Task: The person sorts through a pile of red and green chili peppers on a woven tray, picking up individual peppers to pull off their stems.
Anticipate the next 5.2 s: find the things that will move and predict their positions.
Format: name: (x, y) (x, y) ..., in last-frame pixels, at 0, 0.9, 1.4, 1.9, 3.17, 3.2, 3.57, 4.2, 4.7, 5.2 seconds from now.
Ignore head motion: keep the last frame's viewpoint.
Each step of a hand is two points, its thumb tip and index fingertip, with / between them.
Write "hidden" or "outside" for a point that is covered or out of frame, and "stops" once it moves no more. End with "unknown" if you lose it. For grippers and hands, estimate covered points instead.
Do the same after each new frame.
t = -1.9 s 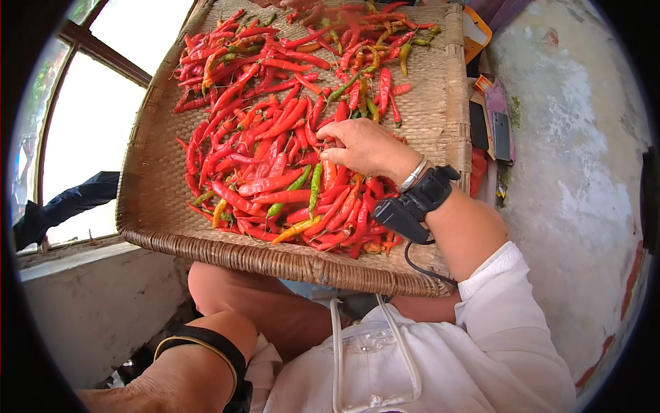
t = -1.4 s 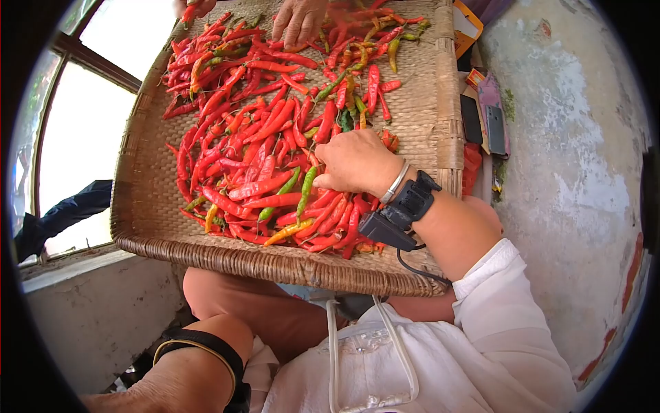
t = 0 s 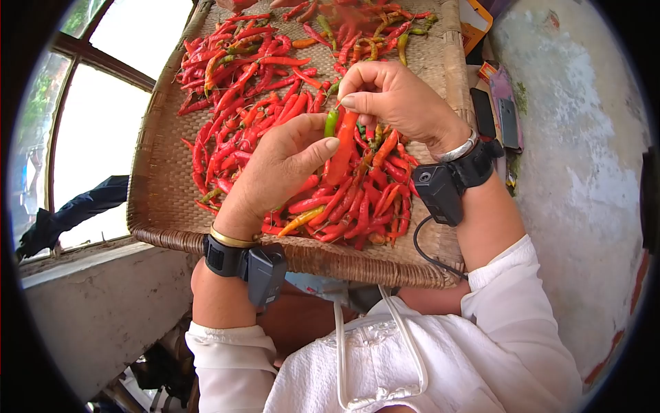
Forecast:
bright green chili pepper: (331, 123) (291, 78) stops
large orange-red chili pepper: (343, 145) (350, 116) (282, 53) (298, 60) (298, 60) (298, 60) (298, 60) hidden hidden hidden
yellow-green chili pepper: hidden hidden hidden hidden (363, 153) (363, 149) (369, 110) (293, 55) (287, 49) (287, 49)
left hand: (332, 130)/(332, 123) (346, 146)/(340, 159) (288, 77)/(267, 48) (336, 148)/(334, 151) (353, 156)/(353, 150) (355, 151)/(355, 147) (368, 133)/(371, 126) (270, 50)/(288, 48) (349, 131)/(352, 131) (334, 135)/(334, 146)
right hand: (342, 102)/(342, 106) (363, 77)/(352, 75) (344, 163)/(333, 152) (346, 128)/(340, 130) (355, 125)/(350, 125) (353, 119)/(350, 119) (363, 86)/(360, 86) (350, 191)/(342, 173) (354, 184)/(348, 175) (358, 116)/(353, 115)

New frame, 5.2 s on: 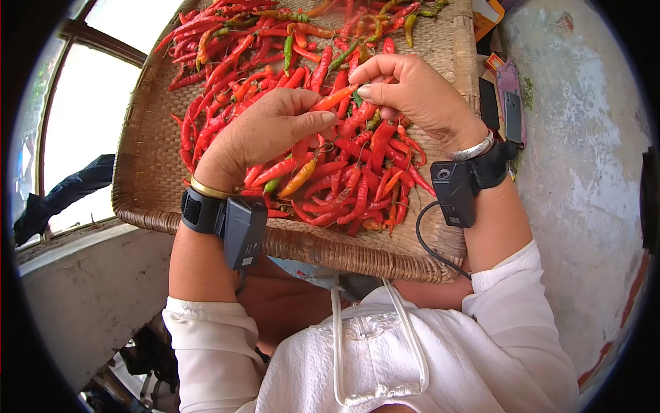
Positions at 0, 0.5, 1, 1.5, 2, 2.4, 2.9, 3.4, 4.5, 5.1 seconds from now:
slim orange-red chili pepper: (333, 99) (313, 22) hidden hidden hidden hidden hidden hidden hidden hidden
plump red chili pepper: (382, 139) (382, 139) (382, 139) (382, 139) (371, 99) hidden hidden hidden hidden hidden
left hand: (331, 111)/(332, 123) (314, 46)/(319, 53) (327, 100)/(318, 113) (360, 87)/(362, 79) (372, 114)/(371, 131) (292, 34)/(294, 27) (349, 124)/(347, 117) (351, 134)/(351, 127) (323, 107)/(319, 92) (324, 89)/(335, 105)
right hand: (360, 92)/(355, 90) (356, 83)/(349, 82) (345, 92)/(351, 83) (360, 91)/(351, 86) (400, 35)/(393, 28) (356, 179)/(347, 157) (368, 185)/(357, 176) (374, 172)/(375, 163) (343, 191)/(336, 171) (346, 131)/(344, 128)

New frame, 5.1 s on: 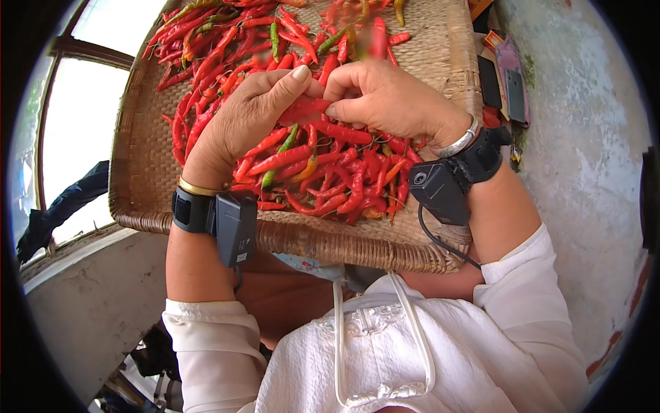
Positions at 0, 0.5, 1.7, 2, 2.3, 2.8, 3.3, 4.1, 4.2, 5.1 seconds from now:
slender red chili pepper: hidden hidden hidden hidden hidden (297, 104) (290, 50) hidden hidden hidden
left hand: (305, 72)/(320, 88) (281, 110)/(271, 106) (280, 104)/(273, 98) (303, 147)/(300, 136) (303, 156)/(298, 151) (286, 118)/(279, 106) (297, 109)/(275, 80) (327, 172)/(322, 157) (327, 167)/(324, 153) (250, 26)/(252, 19)
right hand: (334, 114)/(332, 112) (326, 22)/(320, 21) (312, 58)/(313, 68) (319, 102)/(316, 85) (335, 136)/(338, 126) (301, 121)/(298, 102) (317, 36)/(317, 28) (358, 144)/(353, 140) (354, 139)/(350, 135) (341, 135)/(340, 119)

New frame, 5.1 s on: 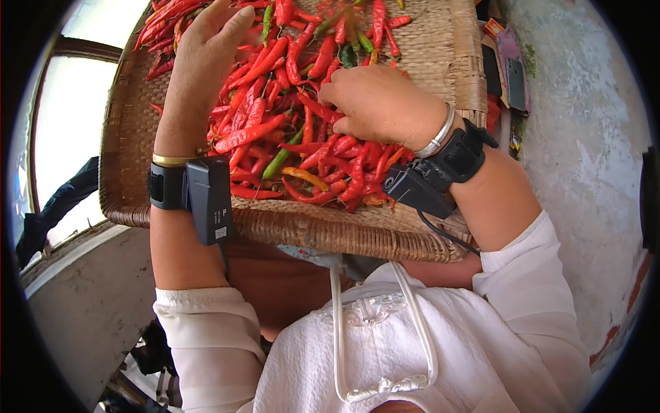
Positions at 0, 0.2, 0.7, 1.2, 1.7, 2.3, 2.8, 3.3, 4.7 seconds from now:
long red chili pepper: (321, 109) (315, 104) (301, 90) (287, 75) hidden hidden hidden hidden hidden
left hand: (242, 6)/outside (308, 96)/(307, 77) (303, 117)/(302, 108) (244, 57)/(247, 55) (321, 84)/(317, 84) (265, 3)/outside (304, 117)/(320, 97) (303, 126)/(311, 110) (315, 114)/(328, 93)
right hand: (339, 119)/(338, 102) (357, 132)/(350, 124) (360, 146)/(355, 140) (336, 111)/(341, 103) (339, 98)/(341, 96) (338, 114)/(331, 92) (357, 113)/(355, 112) (364, 124)/(362, 116) (345, 148)/(344, 145)

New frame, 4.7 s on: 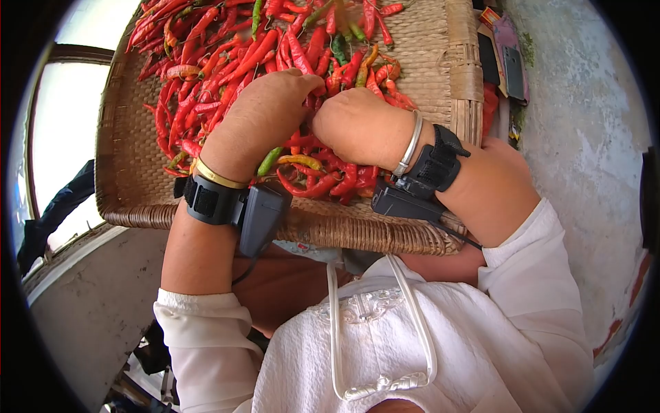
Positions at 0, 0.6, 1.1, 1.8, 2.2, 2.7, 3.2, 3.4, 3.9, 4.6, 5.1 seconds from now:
wide dark red chili pepper: hidden hidden hidden hidden hidden (299, 120) (290, 131) (258, 123) (229, 82) (275, 49) hidden
tapered red chili pepper: hidden hidden hidden hidden hidden (310, 32) (316, 57) (310, 47) (314, 40) hidden hidden
left hand: (304, 106)/(318, 85) (313, 77)/(309, 84) (240, 13)/outside (277, 94)/(279, 80) (290, 79)/(296, 60) (274, 37)/(268, 20) (307, 98)/(298, 108) (288, 84)/(280, 96) (233, 36)/(239, 56) (250, 29)/(265, 33) outside
right hand: (337, 139)/(335, 136) (326, 93)/(327, 83) (315, 107)/(319, 91) (341, 120)/(340, 119) (290, 108)/(300, 90) (286, 60)/(297, 71) (308, 26)/(314, 46) (320, 13)/(324, 29) (327, 10)/(329, 19) (268, 73)/(282, 79) (335, 137)/(329, 116)

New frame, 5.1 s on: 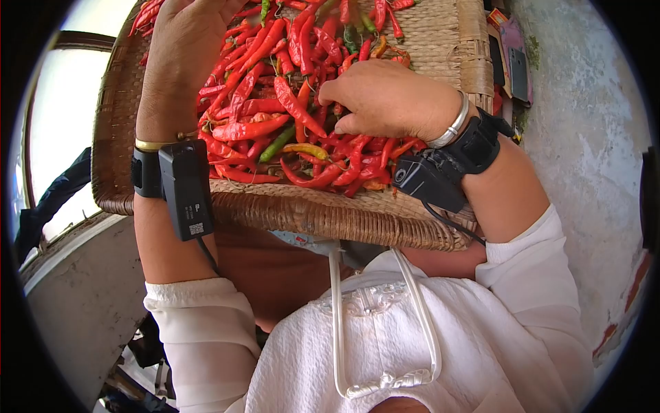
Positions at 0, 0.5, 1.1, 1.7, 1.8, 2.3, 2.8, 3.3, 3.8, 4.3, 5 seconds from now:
glossy red chili pepper: hidden hidden (320, 63) (302, 51) hidden hidden hidden hidden hidden hidden hidden
left hand: outside (319, 98)/(327, 83) (325, 58)/(321, 71) (300, 28)/(304, 30) (308, 65)/(299, 56) (290, 91)/(297, 88) (301, 64)/(297, 53) outside (289, 77)/(276, 70) (295, 81)/(282, 76) (268, 109)/(271, 96)
right hand: (345, 127)/(338, 105) (364, 140)/(356, 133) (333, 37)/(335, 45) (335, 30)/(336, 35) (325, 54)/(328, 49) (320, 122)/(335, 104) (339, 9)/(334, 21) (341, 9)/(336, 17) (313, 56)/(321, 57) (315, 42)/(322, 51) (304, 67)/(303, 57)

